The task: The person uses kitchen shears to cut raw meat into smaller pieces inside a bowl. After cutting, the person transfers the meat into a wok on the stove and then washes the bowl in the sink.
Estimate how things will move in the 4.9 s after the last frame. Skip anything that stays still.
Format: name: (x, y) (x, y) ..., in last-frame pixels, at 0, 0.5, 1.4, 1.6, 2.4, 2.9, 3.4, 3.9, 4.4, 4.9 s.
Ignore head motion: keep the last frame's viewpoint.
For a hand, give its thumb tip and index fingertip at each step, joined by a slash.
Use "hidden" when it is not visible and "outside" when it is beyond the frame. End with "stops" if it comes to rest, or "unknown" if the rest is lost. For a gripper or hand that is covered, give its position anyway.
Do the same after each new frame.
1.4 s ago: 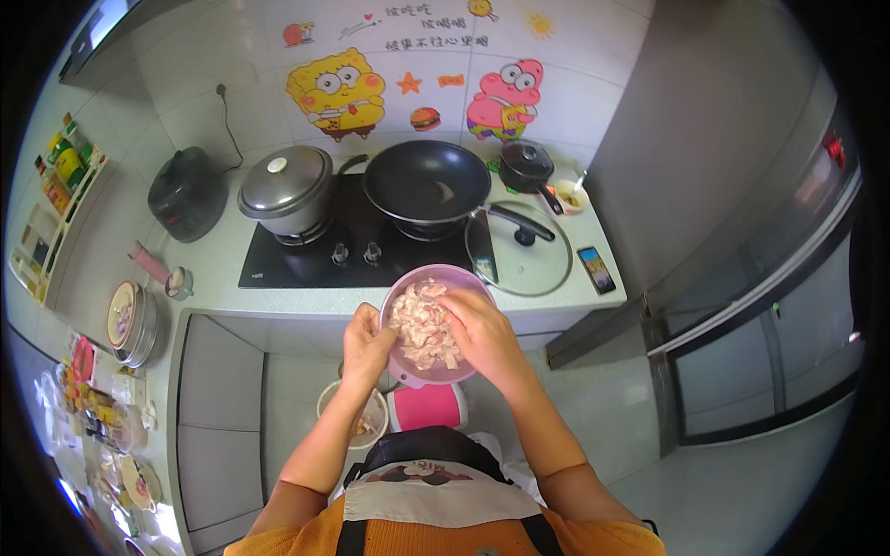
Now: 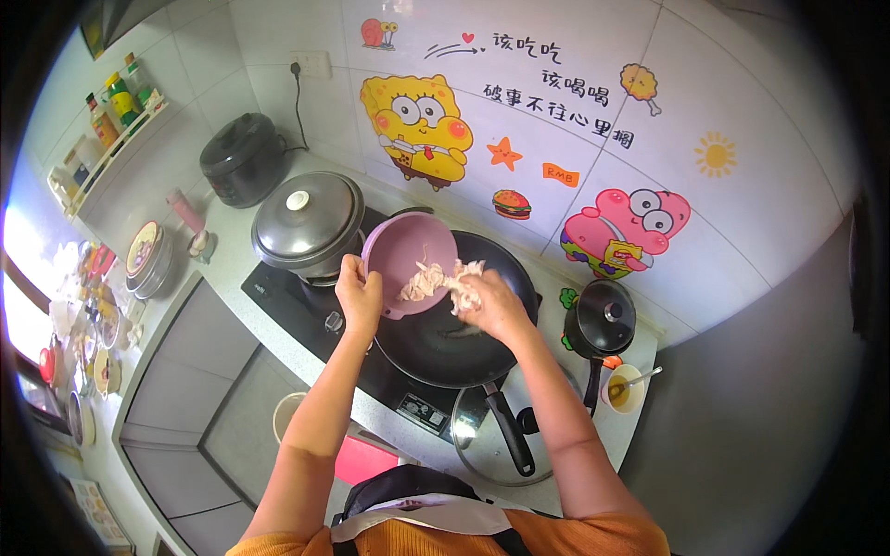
purple plastic bowl: (409, 264) (428, 272) (354, 269) (333, 299) (320, 364) (314, 378) (254, 432) (198, 469) (190, 485) (234, 485)
pile of pale raw meat pieces: (441, 284) (444, 317) (460, 319) (455, 319) (451, 314) (440, 326) stops
left hand: (370, 273)/(363, 275) (391, 279)/(384, 281) (330, 301)/(319, 305) (311, 337)/(300, 332) (299, 397)/(288, 398) (291, 411)/(279, 414) (237, 450)/(230, 456) (201, 487)/(197, 493) (194, 503)/(189, 510) (224, 502)/(218, 508)
right hand: (465, 314)/(467, 282) (435, 276)/(437, 268) (481, 330)/(485, 303) (466, 330)/(471, 302) (460, 341)/(466, 317) (451, 302)/(457, 299) (272, 425)/(271, 421) (232, 450)/(233, 449) (200, 464)/(197, 465) (429, 461)/(433, 464)

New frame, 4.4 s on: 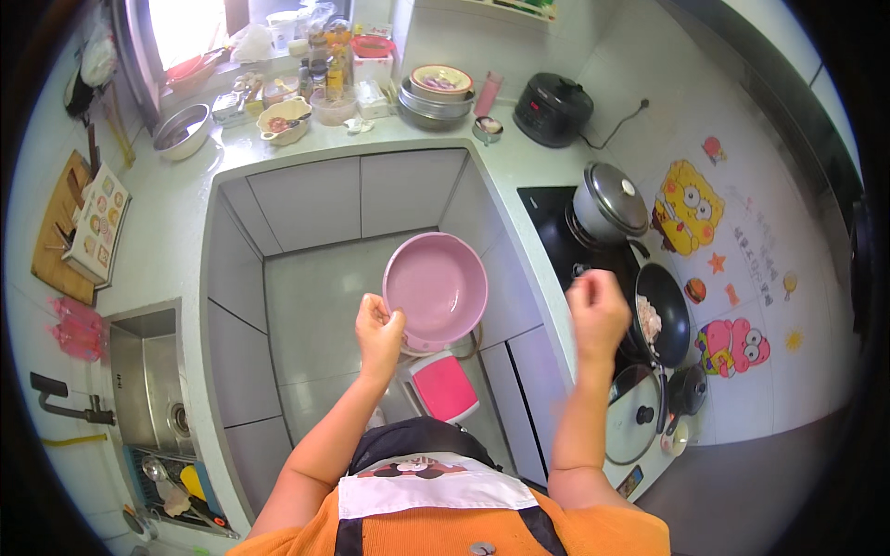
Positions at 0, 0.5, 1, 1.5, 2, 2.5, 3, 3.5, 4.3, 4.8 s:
purple plastic bowl: (435, 291) (513, 321) (517, 324) (322, 302) (192, 288) (180, 260) (183, 213) (152, 298) (143, 398) (139, 393)
left hand: (400, 310)/(386, 313) (473, 331)/(461, 333) (473, 335)/(464, 334) (302, 330)/(291, 336) (191, 312)/(188, 320) (179, 279)/(178, 286) (181, 235)/(177, 241) (159, 322)/(158, 328) (158, 416)/(158, 422) (153, 411)/(153, 417)
right hand: (585, 282)/(587, 280) (707, 356)/(709, 358) (673, 338)/(675, 329) (517, 247)/(515, 246) (260, 211)/(261, 215) (302, 136)/(305, 137) (265, 124)/(265, 124) (187, 187)/(190, 192) (117, 363)/(111, 370) (121, 363)/(115, 370)

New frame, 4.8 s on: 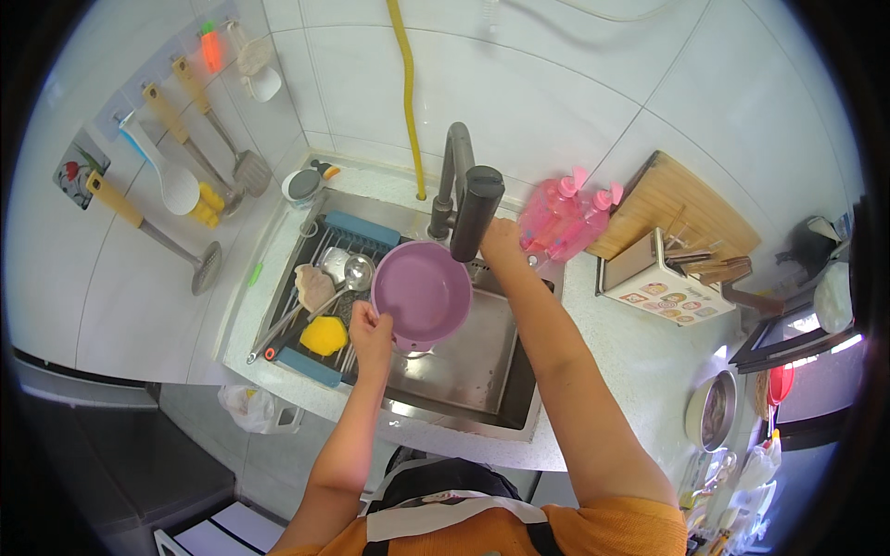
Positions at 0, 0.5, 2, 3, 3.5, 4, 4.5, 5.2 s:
purple plastic bowl: (421, 293) (427, 296) (453, 285) (441, 298) (440, 307) (419, 307) (440, 294) (435, 299)
left hand: (387, 316)/(376, 318) (392, 314)/(380, 316) (453, 309)/(458, 310) (426, 303)/(429, 282) (441, 269)/(439, 248) (402, 280)/(425, 276) (411, 312)/(424, 308) (409, 313)/(389, 283)
right hand: (485, 229)/(479, 209) (492, 216)/(485, 197) (492, 296)/(502, 261) (441, 317)/(436, 321) (445, 331)/(441, 332) (445, 315)/(445, 317) (482, 297)/(485, 287) (492, 275)/(494, 265)

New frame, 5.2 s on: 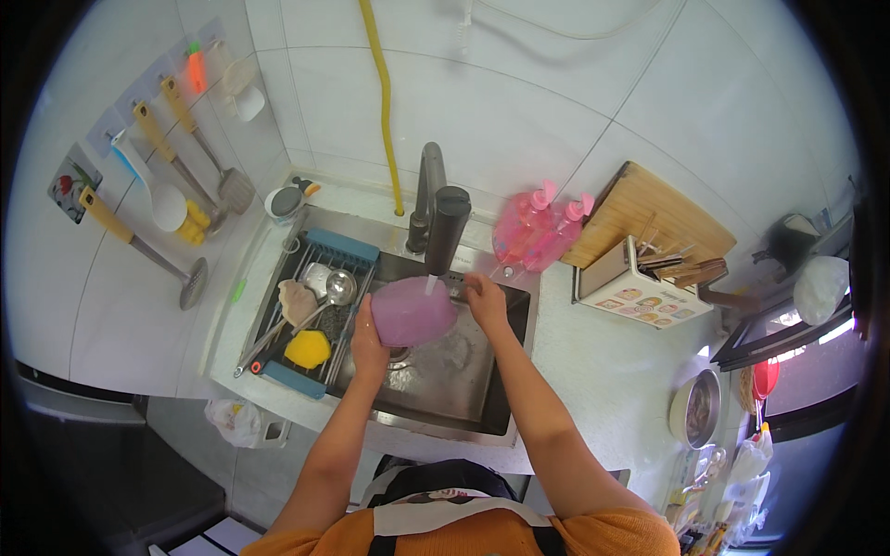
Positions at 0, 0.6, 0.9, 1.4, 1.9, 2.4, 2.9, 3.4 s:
purple plastic bowl: (413, 311) (395, 340) (385, 314) (444, 342) (491, 324) (639, 466) (658, 478) (660, 479)
dark faucet lever: hidden (471, 241) (463, 232) (449, 218) (449, 218) (449, 218) (449, 218) hidden
left hand: (388, 325)/(369, 297) (369, 348)/(350, 322) (383, 351)/(376, 332) (414, 367)/(399, 333) (463, 344)/(455, 327) (616, 474)/(612, 471) (642, 478)/(634, 480) (637, 501)/(631, 502)
right hand: (468, 287)/(470, 277) (447, 248)/(458, 222) (458, 263)/(461, 241) (489, 386)/(489, 368) (572, 437)/(577, 423) (644, 523)/(647, 517) (648, 538)/(650, 535) outside

